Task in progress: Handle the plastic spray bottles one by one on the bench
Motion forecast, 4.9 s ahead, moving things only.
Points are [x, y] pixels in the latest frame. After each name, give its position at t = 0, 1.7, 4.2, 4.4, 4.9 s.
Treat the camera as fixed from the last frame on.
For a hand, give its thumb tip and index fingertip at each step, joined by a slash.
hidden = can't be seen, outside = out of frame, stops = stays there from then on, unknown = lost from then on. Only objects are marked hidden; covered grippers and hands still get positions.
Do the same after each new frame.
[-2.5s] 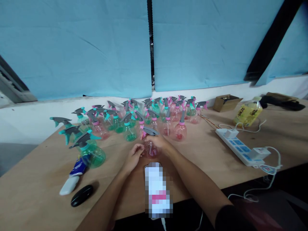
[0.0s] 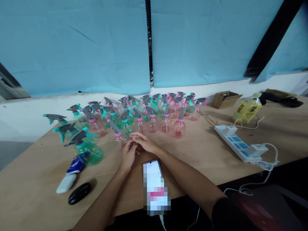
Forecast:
pink spray bottle: [120, 140] [106, 138] stops
green spray bottle: [127, 126] [128, 130] [140, 142] [145, 142] [151, 143]
left hand: [138, 144]/[138, 142] [132, 138]/[123, 134] [131, 143]/[133, 143] [136, 145]/[137, 143] [138, 145]/[140, 144]
right hand: [134, 139]/[131, 136] [140, 136]/[138, 133] [137, 137]/[142, 130] [140, 135]/[144, 120] [145, 133]/[139, 127]

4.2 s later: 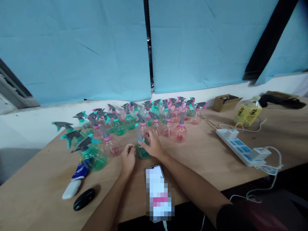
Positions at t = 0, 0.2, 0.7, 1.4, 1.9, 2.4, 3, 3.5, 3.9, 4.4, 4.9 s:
green spray bottle: [142, 147] [147, 147] [153, 147] [153, 148] [152, 148] [152, 148] [150, 148] [141, 142] [135, 139] [126, 135] [126, 135]
pink spray bottle: [143, 126] [143, 126] [143, 126] [143, 126] [143, 126] [143, 126] [143, 126] [143, 126] [143, 126] [142, 132] [141, 134]
left hand: [134, 148]/[135, 148] [138, 150]/[140, 148] [140, 149]/[142, 149] [143, 152]/[145, 153] [143, 152]/[144, 152] [143, 153]/[144, 152] [142, 152]/[142, 153] [142, 151]/[144, 150] [139, 148]/[140, 142] [138, 146]/[132, 138] [141, 144]/[135, 134]
right hand: [140, 142]/[144, 135] [142, 140]/[146, 125] [147, 138]/[142, 132] [147, 142]/[142, 140] [147, 141]/[141, 139] [147, 141]/[141, 137] [145, 138]/[143, 132] [143, 141]/[142, 135] [142, 142]/[139, 135] [145, 137]/[147, 125] [144, 138]/[146, 126]

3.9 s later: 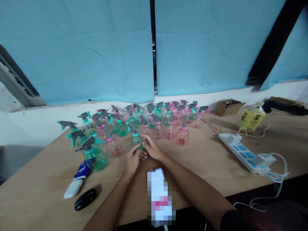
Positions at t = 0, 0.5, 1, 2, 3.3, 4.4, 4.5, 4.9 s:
green spray bottle: [137, 141] [129, 136] stops
pink spray bottle: [146, 130] [146, 133] [145, 136] [155, 147] hidden [154, 143] [152, 142] [147, 137]
left hand: [142, 149]/[142, 144] [140, 147]/[134, 140] [144, 145]/[138, 136] [145, 146]/[146, 146] [145, 147]/[146, 148] [148, 149]/[148, 154] [149, 149]/[149, 154] [148, 148]/[150, 149]
right hand: [144, 143]/[141, 136] [147, 139]/[150, 127] [146, 140]/[149, 127] [151, 142]/[147, 139] unknown

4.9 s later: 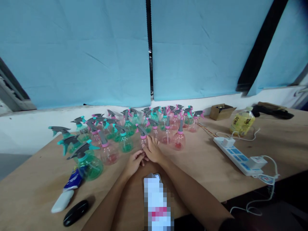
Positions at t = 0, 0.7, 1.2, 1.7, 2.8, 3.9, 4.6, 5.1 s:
pink spray bottle: [144, 142] [139, 139] stops
pink spray bottle: [155, 132] [155, 132] [153, 136] [153, 147] [152, 154] stops
left hand: [145, 153]/[147, 155] [146, 153]/[145, 147] [145, 152]/[142, 145] [145, 153]/[146, 148] [143, 152]/[144, 153] stops
right hand: [144, 145]/[146, 136] [154, 136]/[150, 130] [153, 137]/[152, 133] [150, 140]/[151, 131] [149, 144]/[147, 146] [149, 146]/[148, 147] [150, 146]/[148, 148] [149, 144]/[148, 145]

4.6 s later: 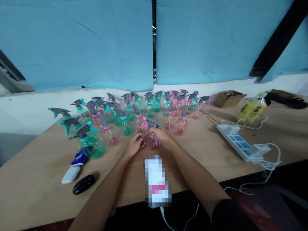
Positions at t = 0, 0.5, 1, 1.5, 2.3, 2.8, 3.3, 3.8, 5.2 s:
pink spray bottle: [154, 137] [153, 137] [157, 128] [154, 123] [152, 120] [151, 117] stops
pink spray bottle: [170, 119] [170, 119] [170, 119] [170, 119] [170, 119] [168, 117] [165, 120] [160, 129] [154, 137]
right hand: [150, 130]/[148, 132] [149, 128]/[148, 129] [155, 127]/[159, 114] [153, 124]/[157, 115] [155, 126]/[156, 114] [163, 122]/[172, 111] [163, 123]/[170, 112] [156, 122]/[161, 114] [151, 131]/[148, 130]

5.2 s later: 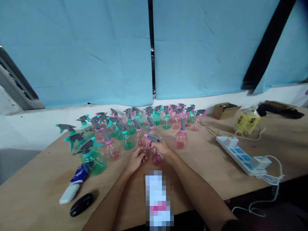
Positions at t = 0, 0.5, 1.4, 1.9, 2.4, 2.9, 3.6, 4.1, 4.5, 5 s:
pink spray bottle: [155, 151] [156, 152] [165, 140] [164, 138] [165, 133] stops
pink spray bottle: [181, 137] [181, 137] [181, 137] [181, 137] [181, 137] [181, 137] [177, 139] [165, 147] [156, 151] [156, 151]
right hand: [152, 145]/[149, 144] [152, 145]/[149, 144] [162, 134]/[164, 127] [163, 135]/[166, 127] [162, 135]/[168, 126] [168, 133]/[170, 125] [175, 129]/[175, 128] [162, 139]/[157, 136] [152, 143]/[149, 143] [152, 144]/[150, 144]

